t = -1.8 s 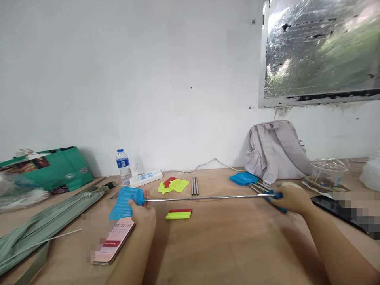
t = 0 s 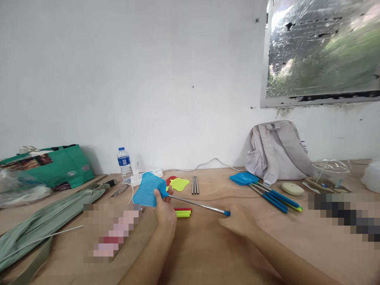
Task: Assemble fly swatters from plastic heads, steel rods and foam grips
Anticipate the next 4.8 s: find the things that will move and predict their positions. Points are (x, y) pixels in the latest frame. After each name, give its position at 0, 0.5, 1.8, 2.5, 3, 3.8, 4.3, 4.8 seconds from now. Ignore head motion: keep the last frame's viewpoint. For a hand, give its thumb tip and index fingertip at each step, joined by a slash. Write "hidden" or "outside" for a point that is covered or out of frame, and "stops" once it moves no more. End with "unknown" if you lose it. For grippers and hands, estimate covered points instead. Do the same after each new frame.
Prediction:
blue fly swatter: (187, 202) (196, 204) (259, 188) stops
yellow swatter head: (179, 184) (179, 184) (179, 184) (179, 184) (179, 186) (174, 193) (164, 190) (181, 193)
telescopic steel rod: (198, 185) (198, 185) (198, 185) (198, 187) (207, 195) (226, 198) (226, 196) (217, 199)
left hand: (156, 192)/(159, 186) (181, 189)/(185, 185) (180, 207)/(186, 205) (166, 197)/(173, 192) (173, 194)/(178, 187) (175, 199)/(171, 185) (164, 194)/(163, 188) (181, 195)/(178, 189)
right hand: (225, 224)/(226, 224) (213, 235)/(220, 232) (267, 193)/(264, 190) (199, 197)/(198, 194) (212, 204)/(213, 206) (227, 196)/(230, 201) (223, 203)/(223, 201) (220, 205)/(224, 213)

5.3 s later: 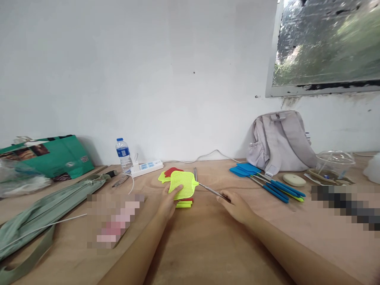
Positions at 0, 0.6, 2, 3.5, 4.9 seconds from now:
yellow swatter head: (183, 184) (183, 185) (184, 187) (252, 165) (267, 193)
telescopic steel rod: (214, 192) (214, 189) (214, 198) (223, 193) (230, 204)
yellow foam grip: (182, 207) (182, 207) (182, 207) (182, 210) (215, 210)
left hand: (183, 186)/(180, 180) (184, 186)/(182, 184) (188, 192)/(181, 180) (187, 212)/(185, 210) (217, 214)/(223, 210)
right hand: (219, 198)/(220, 203) (224, 195)/(222, 192) (219, 200)/(219, 208) (221, 191)/(223, 192) (227, 197)/(216, 203)

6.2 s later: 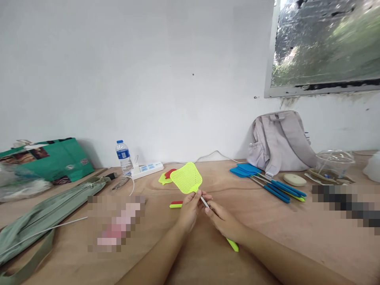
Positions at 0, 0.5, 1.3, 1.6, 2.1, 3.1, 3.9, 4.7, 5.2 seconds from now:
yellow swatter head: (187, 178) (168, 180) (156, 176) (144, 184) (126, 190) (101, 192) (108, 190) (102, 181) (89, 189)
telescopic steel rod: (206, 204) (197, 199) (193, 191) (191, 194) (185, 194) (191, 190) (209, 191) (199, 185) (192, 187)
yellow foam grip: (230, 241) hidden hidden hidden hidden hidden hidden hidden (258, 187)
left hand: (202, 190)/(205, 193) (188, 184)/(189, 190) (173, 180)/(177, 183) (162, 181)/(164, 186) (148, 181)/(147, 188) (124, 185)/(130, 193) (131, 183)/(133, 192) (157, 181)/(164, 183) (145, 181)/(147, 186)
right hand: (206, 209)/(201, 211) (203, 206)/(198, 203) (207, 199)/(205, 198) (210, 200)/(209, 200) (220, 199)/(220, 204) (244, 187)/(247, 191) (269, 191)/(275, 194) (260, 189)/(266, 192) (256, 187)/(260, 189)

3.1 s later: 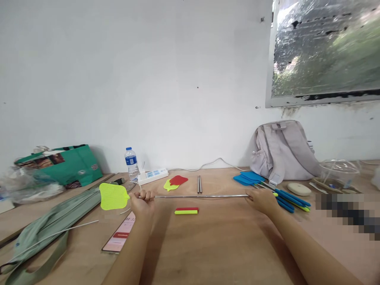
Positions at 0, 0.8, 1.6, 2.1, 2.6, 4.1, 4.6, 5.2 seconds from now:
yellow swatter head: (114, 196) (119, 195) (114, 186) (104, 193) (108, 194) (129, 197) (141, 192) (158, 185)
telescopic steel rod: (196, 196) (212, 199) (203, 193) (197, 194) (200, 194) (218, 195) (213, 196) (217, 193)
yellow foam grip: hidden hidden hidden (261, 196) (266, 195) (295, 195) (272, 199) (263, 200)
left hand: (133, 190)/(138, 198) (139, 189)/(142, 197) (164, 187)/(170, 189) (152, 186)/(154, 191) (155, 188)/(157, 192) (123, 199)/(121, 197) (137, 194)/(136, 194) (155, 188)/(155, 184)
right hand: (248, 196)/(251, 200) (274, 200)/(280, 203) (264, 197)/(271, 201) (260, 195)/(265, 198) (262, 194)/(269, 198) (279, 197)/(292, 201) (264, 202)/(271, 205) (254, 201)/(258, 206)

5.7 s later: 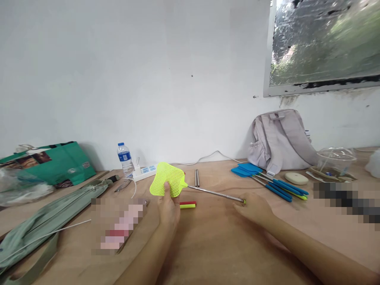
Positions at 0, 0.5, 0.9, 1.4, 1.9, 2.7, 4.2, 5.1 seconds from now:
yellow swatter head: (168, 180) (193, 185) (190, 186) (219, 161) (230, 171) (234, 170) stops
telescopic steel rod: (216, 194) (225, 204) (222, 197) (242, 174) (249, 179) (254, 180) stops
yellow foam grip: (245, 202) (236, 211) (240, 203) (256, 182) (262, 185) (272, 192) stops
red swatter head: (175, 175) (175, 175) (175, 175) (175, 175) (175, 175) (175, 175) hidden (176, 183)
telescopic steel rod: (198, 177) (198, 177) (198, 177) (198, 177) (198, 177) (198, 177) (215, 171) (207, 196)
left hand: (166, 183)/(167, 178) (195, 190)/(194, 187) (193, 190)/(189, 184) (169, 184)/(171, 180) (166, 187)/(168, 185) (167, 185)/(170, 184) unknown
right hand: (238, 204)/(238, 209) (224, 218)/(233, 222) (237, 208)/(230, 205) (256, 185)/(248, 177) (265, 188)/(255, 182) (240, 202)/(234, 202) (217, 177)/(219, 183) (217, 200)/(218, 207)

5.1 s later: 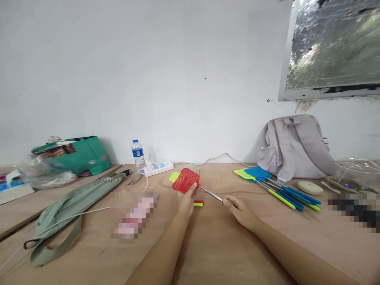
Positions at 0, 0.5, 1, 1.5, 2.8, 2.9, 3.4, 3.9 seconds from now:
red swatter head: (186, 180) (187, 181) (187, 180) (183, 181) (209, 159) (200, 168) (201, 196) (209, 201)
telescopic steel rod: (215, 196) (217, 196) (222, 199) (216, 202) (229, 191) (227, 192) (228, 196) (236, 197)
left hand: (197, 184)/(192, 182) (197, 184)/(192, 182) (200, 187)/(198, 186) (199, 190)/(195, 194) (198, 189)/(193, 178) (201, 189)/(194, 176) (205, 193)/(202, 180) (216, 203)/(217, 195)
right hand: (224, 201)/(224, 208) (225, 200)/(225, 207) (227, 203)/(226, 205) (222, 209)/(223, 215) (229, 194)/(233, 203) (229, 197)/(233, 207) (232, 201)/(232, 201) (239, 201)/(242, 205)

